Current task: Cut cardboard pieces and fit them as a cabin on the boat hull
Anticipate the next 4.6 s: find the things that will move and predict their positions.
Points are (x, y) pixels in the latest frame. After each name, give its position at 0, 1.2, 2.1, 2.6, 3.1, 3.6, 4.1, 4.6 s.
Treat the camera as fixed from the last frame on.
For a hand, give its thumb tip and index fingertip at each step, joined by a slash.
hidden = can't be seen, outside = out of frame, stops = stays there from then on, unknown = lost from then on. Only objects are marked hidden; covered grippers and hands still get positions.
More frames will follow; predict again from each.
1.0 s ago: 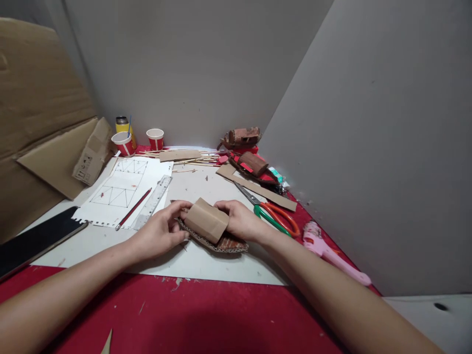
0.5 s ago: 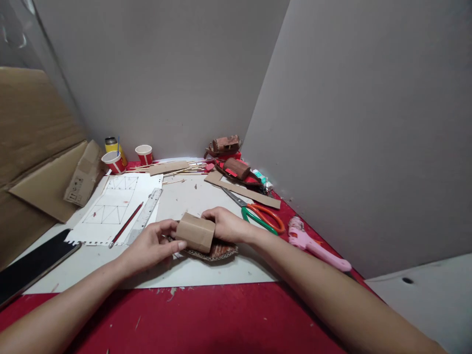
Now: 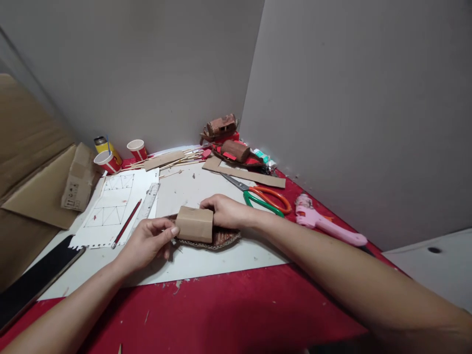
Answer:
creased oval cardboard piece: (195, 224) (196, 228) (197, 230) (183, 220) (185, 218) (192, 219) stops
brown cardboard boat hull: (202, 240) (204, 242) (201, 246) (192, 235) (199, 235) (204, 237) stops
left hand: (182, 227)/(178, 240) (190, 241)/(183, 231) (185, 246)/(183, 238) (175, 233)/(175, 218) (182, 235)/(178, 220) (188, 236)/(183, 220) (178, 231)/(179, 216) (177, 221)/(177, 205)
right hand: (208, 222)/(202, 223) (203, 218)/(182, 214) (215, 234)/(188, 214) (205, 219)/(198, 215) (207, 218)/(200, 216) (209, 218)/(199, 218) (204, 219)/(198, 219) (206, 220)/(201, 222)

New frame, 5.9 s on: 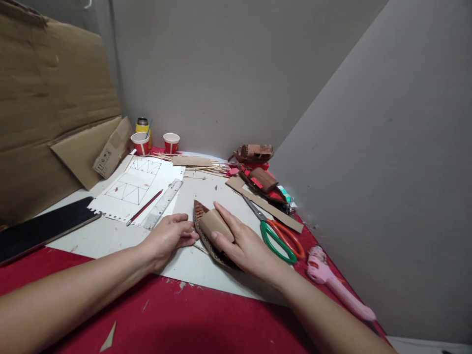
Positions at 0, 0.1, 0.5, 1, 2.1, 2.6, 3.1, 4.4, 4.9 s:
creased oval cardboard piece: (215, 225) (217, 222) (225, 210) (224, 206) (224, 202) (227, 202) (225, 203) (241, 187) (253, 194)
brown cardboard boat hull: (210, 241) (212, 239) (217, 231) (219, 228) (209, 219) (210, 213) (206, 214) (201, 209) (191, 212)
left hand: (198, 226)/(194, 218) (199, 225)/(197, 218) (211, 202)/(218, 198) (212, 198)/(228, 202) (207, 190)/(224, 199) (209, 185)/(224, 194) (204, 185)/(222, 199) (199, 190)/(210, 193) (196, 187)/(187, 199)
right hand: (214, 232)/(213, 202) (217, 228)/(217, 201) (226, 212)/(236, 188) (231, 210)/(235, 188) (231, 213)/(233, 183) (232, 216)/(237, 181) (230, 216)/(236, 180) (236, 214)/(270, 167) (270, 187)/(247, 178)

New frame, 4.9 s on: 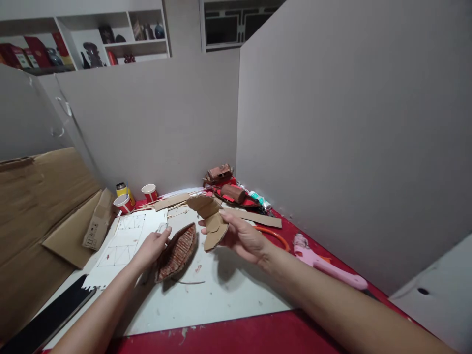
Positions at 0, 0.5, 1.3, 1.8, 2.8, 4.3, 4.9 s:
creased oval cardboard piece: (211, 220) (214, 236) (190, 232) (185, 243) (196, 288) (174, 229) (177, 232)
brown cardboard boat hull: (177, 254) (167, 256) stops
green and orange handled scissors: (271, 236) (271, 236) (271, 236) (252, 233) (227, 244) hidden (237, 269)
left hand: (175, 229)/(172, 243) (190, 239)/(189, 232) (188, 229)/(185, 229) (184, 229)/(181, 228) (205, 270)/(202, 272) (175, 227)/(167, 213) (177, 228)/(177, 223)
right hand: (216, 211)/(205, 208) (221, 220)/(197, 232) (217, 223)/(210, 234) (247, 224)/(247, 224) (212, 265)/(219, 251) unknown

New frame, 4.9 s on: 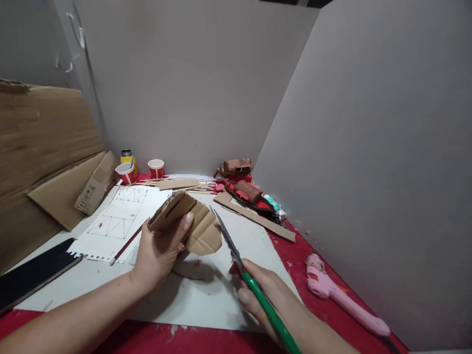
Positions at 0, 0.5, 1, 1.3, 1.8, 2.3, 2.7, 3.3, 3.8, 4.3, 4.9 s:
creased oval cardboard piece: (190, 219) (189, 220) (188, 220) (187, 218) (185, 220) (182, 223) (180, 220) (179, 219) (185, 226) (167, 226) (173, 233)
green and orange handled scissors: (247, 275) (249, 279) (249, 280) (249, 276) (250, 275) (254, 276) (255, 278) (258, 279) (257, 280) (255, 281) (252, 279)
left hand: (193, 215)/(191, 209) (195, 217)/(189, 209) (191, 218)/(183, 210) (190, 215)/(182, 200) (190, 220)/(184, 208) (195, 218)/(187, 203) (197, 219)/(185, 215) (201, 221)/(181, 203) (205, 227)/(188, 207) (178, 210)/(168, 198) (186, 218)/(175, 203)
right hand: (231, 288)/(236, 289) (234, 289)/(245, 298) (232, 287)/(248, 298) (231, 286)/(250, 294) (231, 288)/(253, 298) (229, 294)/(244, 280) (228, 296)/(246, 283) (230, 291)/(245, 284) (229, 292)/(244, 282) (226, 293)/(245, 288) (225, 288)/(241, 281)

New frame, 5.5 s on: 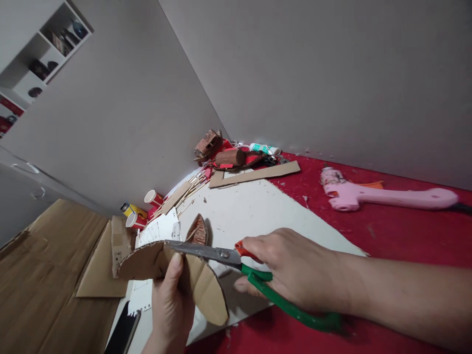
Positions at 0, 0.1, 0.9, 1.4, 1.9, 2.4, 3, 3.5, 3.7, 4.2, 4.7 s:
creased oval cardboard piece: (179, 269) (180, 270) (190, 274) (188, 270) (188, 275) (190, 280) (194, 283) (195, 280) (197, 282) (194, 279) (197, 243)
green and orange handled scissors: (246, 265) (245, 266) (244, 265) (243, 262) (245, 268) (245, 266) (245, 267) (245, 261) (245, 264) (244, 254) (251, 220)
left hand: (177, 250)/(172, 238) (170, 251)/(168, 238) (172, 248)/(157, 235) (167, 247)/(152, 234) (166, 252)/(150, 238) (169, 253)/(155, 238) (174, 254)/(163, 236) (176, 251)/(167, 233) (176, 251)/(169, 233) (173, 250)/(171, 236) (173, 241)/(178, 224)
right hand: (236, 282)/(255, 268) (237, 283)/(254, 269) (239, 278)/(253, 266) (235, 284)/(250, 260) (235, 289)/(252, 265) (236, 287)/(251, 264) (237, 284)/(250, 265) (236, 285)/(250, 259) (238, 284)/(253, 266) (234, 268)/(259, 263) (228, 246)/(248, 244)

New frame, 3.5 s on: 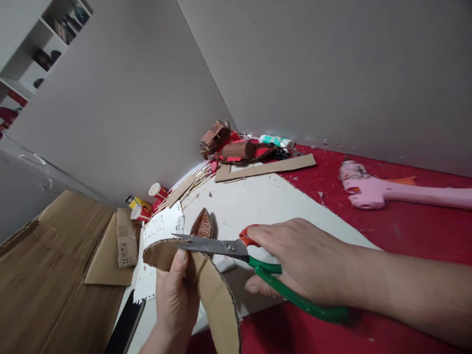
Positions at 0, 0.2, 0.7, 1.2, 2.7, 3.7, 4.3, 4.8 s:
creased oval cardboard piece: (201, 274) (202, 276) (200, 274) (202, 238) (202, 273) (208, 288) (209, 290) (186, 281)
green and orange handled scissors: (252, 257) (253, 260) (252, 250) (262, 215) (250, 248) (258, 264) (255, 267) (253, 266)
left hand: (181, 244)/(172, 226) (181, 245)/(174, 226) (178, 243)/(175, 230) (178, 235)/(183, 218) (184, 246)/(187, 231) (181, 242)/(191, 237) (181, 241)/(194, 237) (154, 244)/(158, 237)
right hand: (243, 281)/(258, 255) (245, 280)/(261, 262) (241, 264)/(268, 259) (236, 242)/(257, 240) (241, 277)/(254, 262) (246, 288)/(262, 284) (240, 286)/(263, 284) (244, 297)/(258, 281)

